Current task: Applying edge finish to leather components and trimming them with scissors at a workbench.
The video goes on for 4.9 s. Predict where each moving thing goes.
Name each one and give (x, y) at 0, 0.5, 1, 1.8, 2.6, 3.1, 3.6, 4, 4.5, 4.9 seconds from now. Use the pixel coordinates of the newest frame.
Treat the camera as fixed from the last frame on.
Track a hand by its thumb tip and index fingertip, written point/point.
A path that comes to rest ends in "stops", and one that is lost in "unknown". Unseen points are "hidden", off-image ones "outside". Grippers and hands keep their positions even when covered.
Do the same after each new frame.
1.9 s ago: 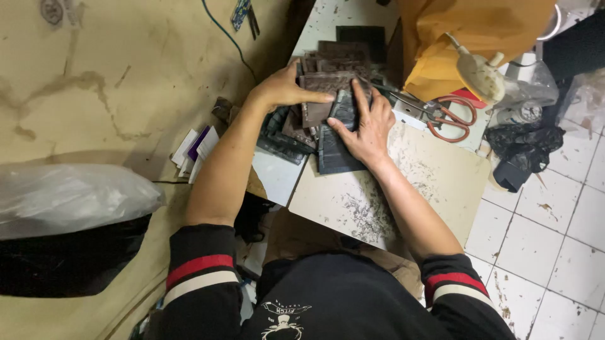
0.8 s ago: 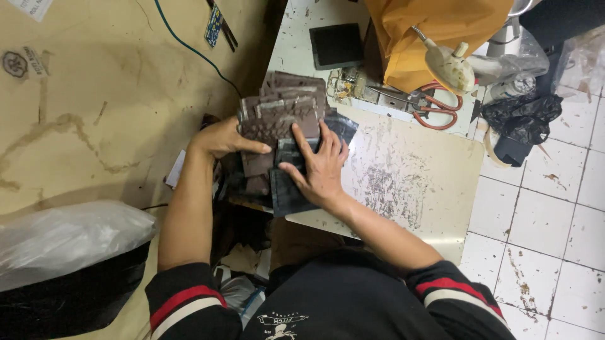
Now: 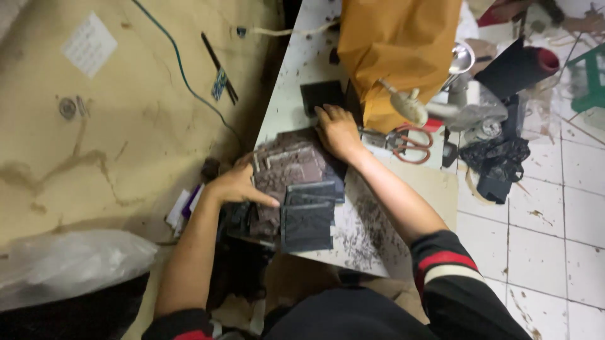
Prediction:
black leather piece with grey edges: (322, 97) (320, 92) (312, 189) stops
left hand: (270, 206)/(269, 155) (273, 169)/(258, 127) (291, 152)/(281, 131) (292, 184)/(279, 138) (295, 185)/(284, 139) (317, 194)/(303, 159) (343, 212)/(346, 204) (353, 214)/(350, 213) (360, 221)/(356, 220) (369, 220)/(368, 217)
right hand: (316, 128)/(316, 108) (320, 104)/(318, 103) (326, 216)/(316, 203) (303, 189)/(306, 143) (302, 181)/(307, 141) (324, 184)/(331, 153) (335, 189)/(338, 161) (334, 188)/(339, 163) (338, 189)/(342, 164) (358, 181)/(360, 165)

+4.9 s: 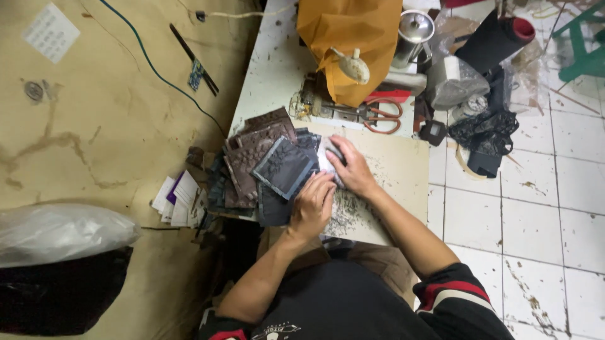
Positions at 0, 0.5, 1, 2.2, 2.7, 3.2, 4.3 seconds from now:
square container of amber glue: hidden hidden hidden hidden (437, 9) (468, 44) (355, 207)
white glue-stained paper cover: outside outside outside outside outside (487, 17) (361, 202)
small white stick: hidden hidden hidden outside outside outside (376, 195)
left hand: (336, 189)/(335, 187) (360, 196)/(356, 179) (391, 180)/(386, 161) (407, 156)/(393, 138) (407, 158)/(393, 139) (406, 164)/(391, 139) (362, 230)/(334, 190)
right hand: (327, 155)/(328, 140) (375, 140)/(381, 126) (436, 71)/(448, 60) (405, 8)/outside (431, 14)/outside (470, 62)/(502, 19) (377, 197)/(377, 187)

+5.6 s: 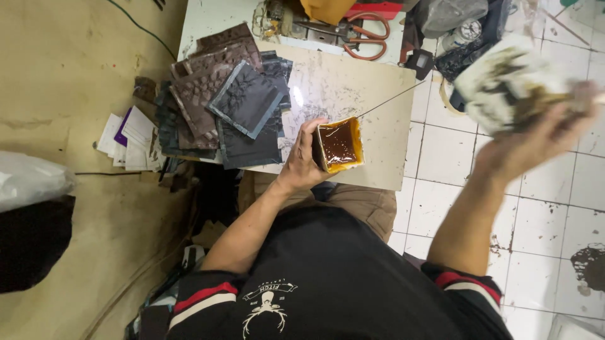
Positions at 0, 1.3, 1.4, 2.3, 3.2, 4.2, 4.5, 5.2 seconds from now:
square container of amber glue: (339, 144) (343, 146) (341, 140) (347, 125) (344, 128) (344, 127) (344, 121) (347, 130)
white glue-stained paper cover: (510, 85) (365, 37) (368, 41) stops
left hand: (346, 168)/(322, 122) (345, 164)/(326, 121) (345, 160)/(324, 113) (351, 155)/(327, 99) (347, 150)/(331, 105) (346, 148)/(330, 105) (348, 147)/(328, 103) (344, 155)/(330, 109)
right hand: (564, 102)/(598, 91) (394, 21)/outside (406, 24)/(421, 2) (368, 98)/(370, 78) (356, 125)/(364, 129) (333, 140)/(343, 142) (336, 125)/(348, 127) (329, 158)/(338, 154)

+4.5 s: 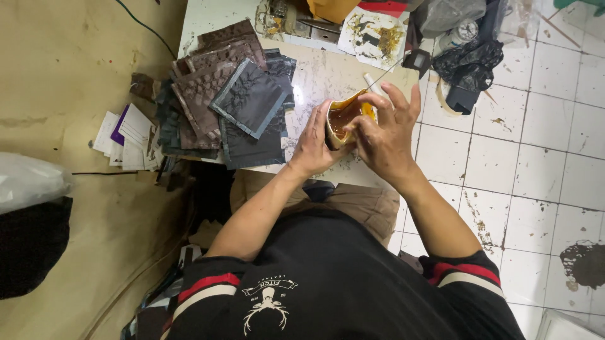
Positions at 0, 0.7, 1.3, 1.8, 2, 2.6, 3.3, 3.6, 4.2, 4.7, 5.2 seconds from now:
left hand: (354, 146)/(335, 102) (350, 155)/(337, 108) (354, 152)/(344, 111) (362, 162)/(335, 100) (336, 121)/(321, 79) (370, 60)/(377, 37) (373, 56)/(372, 34) (370, 56)/(372, 34) (374, 54)/(374, 33) (369, 61)/(378, 28) (337, 53)/(330, 27)
right hand: (344, 124)/(356, 126) (336, 158)/(345, 153) (347, 131)/(361, 133) outside (426, 49)/(424, 41) (370, 58)/(381, 36) (398, 83)/(404, 59) (374, 63)/(419, 19) (384, 85)/(382, 61) (426, 123)/(424, 109) (407, 152)/(410, 121)

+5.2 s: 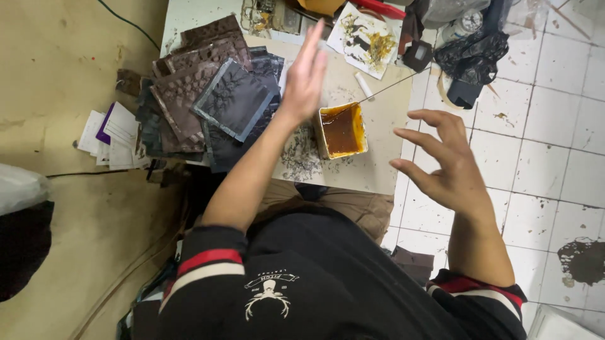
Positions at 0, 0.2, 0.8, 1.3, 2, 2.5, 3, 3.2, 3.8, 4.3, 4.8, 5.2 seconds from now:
left hand: (325, 53)/(318, 25) (336, 167)/(312, 89) (341, 158)/(327, 110) (344, 157)/(328, 109) (344, 157)/(330, 110) (345, 159)/(326, 108) (333, 154)/(326, 110) (332, 153)/(330, 110) (338, 156)/(330, 113) (345, 163)/(330, 112) stops
right hand: (393, 162)/(396, 130) (352, 167)/(353, 140) (322, 157)/(327, 160) (377, 122)/(367, 109) (329, 145)/(341, 147) (331, 164)/(336, 140) (321, 159)/(334, 156) (322, 159)/(335, 157) (334, 146)/(344, 141) (327, 164)/(338, 147) (331, 155)/(343, 151) (369, 144)/(360, 128)

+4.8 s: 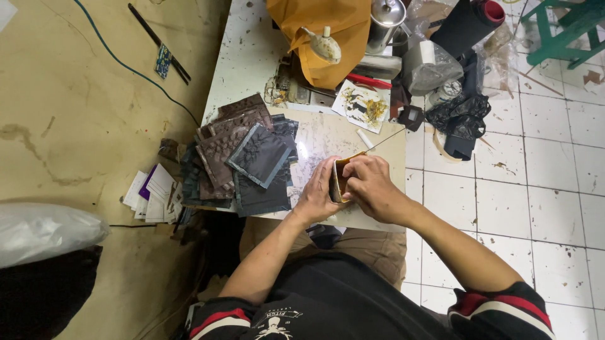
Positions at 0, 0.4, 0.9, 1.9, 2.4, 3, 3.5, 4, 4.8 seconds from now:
white glue-stained paper cover: (361, 106) (361, 106) (361, 106) (381, 92) (426, 122) (388, 185) stops
left hand: (354, 200)/(340, 159) (355, 202)/(338, 160) (349, 209)/(327, 149) (365, 87)/(368, 86) (404, 102)/(406, 103) (390, 211)/(391, 190) (394, 225)/(384, 194) (382, 214)/(385, 193) (383, 212)/(384, 191)
right hand: (343, 196)/(353, 192) (373, 179)/(365, 167) (464, 124)/(465, 132) (412, 118)/(411, 120) (441, 141)/(441, 145) (400, 201)/(403, 199) (390, 215)/(389, 202) (407, 217)/(404, 197) (396, 199)/(395, 179)

